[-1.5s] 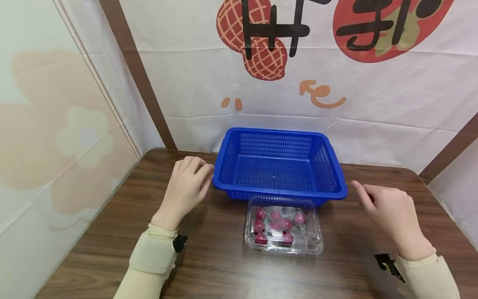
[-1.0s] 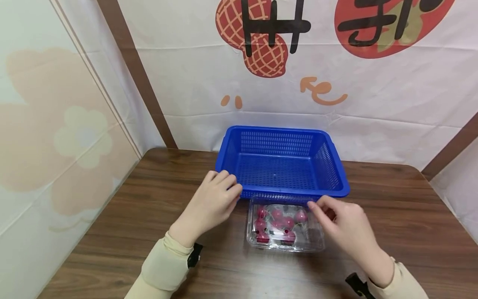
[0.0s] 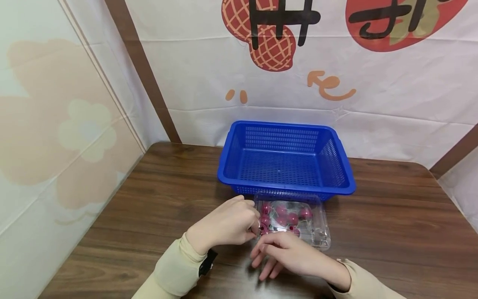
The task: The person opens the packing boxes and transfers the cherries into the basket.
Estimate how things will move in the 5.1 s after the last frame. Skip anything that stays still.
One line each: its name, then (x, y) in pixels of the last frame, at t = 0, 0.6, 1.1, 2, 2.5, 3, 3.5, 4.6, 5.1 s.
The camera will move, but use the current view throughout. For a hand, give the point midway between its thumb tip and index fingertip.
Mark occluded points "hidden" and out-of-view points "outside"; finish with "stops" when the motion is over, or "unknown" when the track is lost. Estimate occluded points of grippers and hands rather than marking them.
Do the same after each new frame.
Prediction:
left hand: (243, 234) (243, 237) (243, 240) (245, 237) (250, 237) (249, 237) (251, 237) (254, 235) (258, 236)
right hand: (245, 251) (234, 258) (234, 257) (239, 249) (242, 248) (247, 244) (249, 243) (249, 245) (248, 249)

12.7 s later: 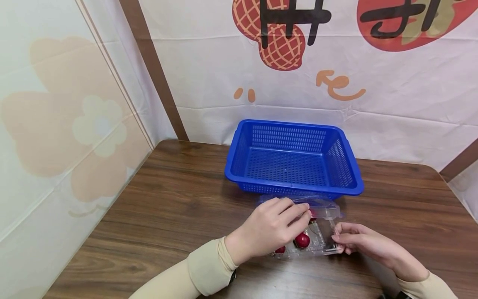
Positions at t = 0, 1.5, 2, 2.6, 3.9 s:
clear plastic clamshell box: (302, 227) (305, 241) (300, 242) (295, 242) (284, 240)
left hand: (296, 214) (278, 195) (263, 196) (249, 195) (220, 206)
right hand: (326, 239) (334, 235) (327, 227) (324, 225) (320, 216)

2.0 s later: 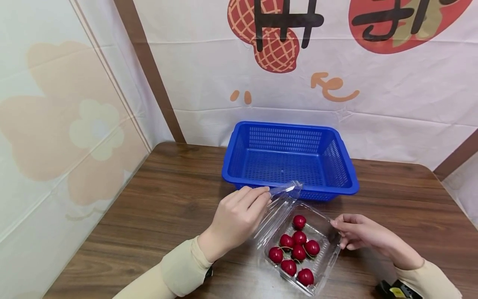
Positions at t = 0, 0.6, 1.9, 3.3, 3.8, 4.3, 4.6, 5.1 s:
clear plastic clamshell box: (297, 241) (292, 242) (281, 239) (275, 236) (273, 232) stops
left hand: (259, 196) (245, 195) (217, 207) (208, 210) (208, 208) (209, 210) (210, 210) (214, 212)
right hand: (323, 227) (320, 224) (316, 215) (318, 211) (318, 209) (316, 208) stops

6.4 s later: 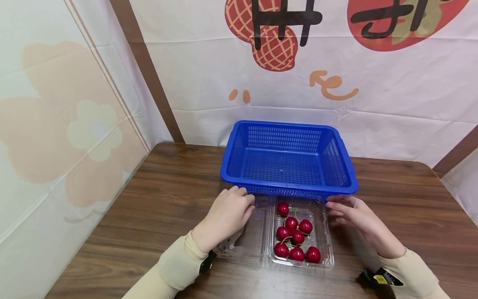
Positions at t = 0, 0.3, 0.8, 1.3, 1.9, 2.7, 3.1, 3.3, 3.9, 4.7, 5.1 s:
red cherry with stem: (305, 226) (305, 226) (305, 226) (305, 226) (305, 226) (302, 225) (301, 223) (300, 221) (304, 211) (306, 192) (307, 177)
left hand: (242, 205) (253, 206) (266, 216) stops
right hand: (319, 201) (319, 202) (316, 203) (304, 209) (295, 219) (292, 227) (291, 227) (290, 225) (293, 213) (294, 193) (294, 179)

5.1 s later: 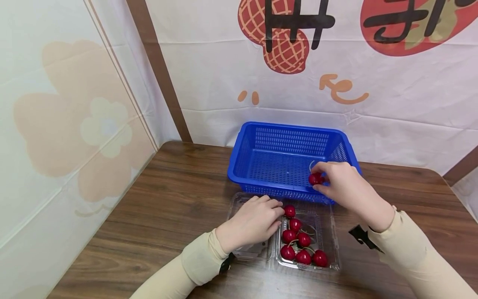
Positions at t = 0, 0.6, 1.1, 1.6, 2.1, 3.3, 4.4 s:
red cherry with stem: (316, 179) (309, 164) (302, 155) (297, 151) (290, 144) (276, 142) (263, 156)
right hand: (302, 181) (295, 166) (290, 157) (284, 152) (278, 145) (265, 144) (253, 157)

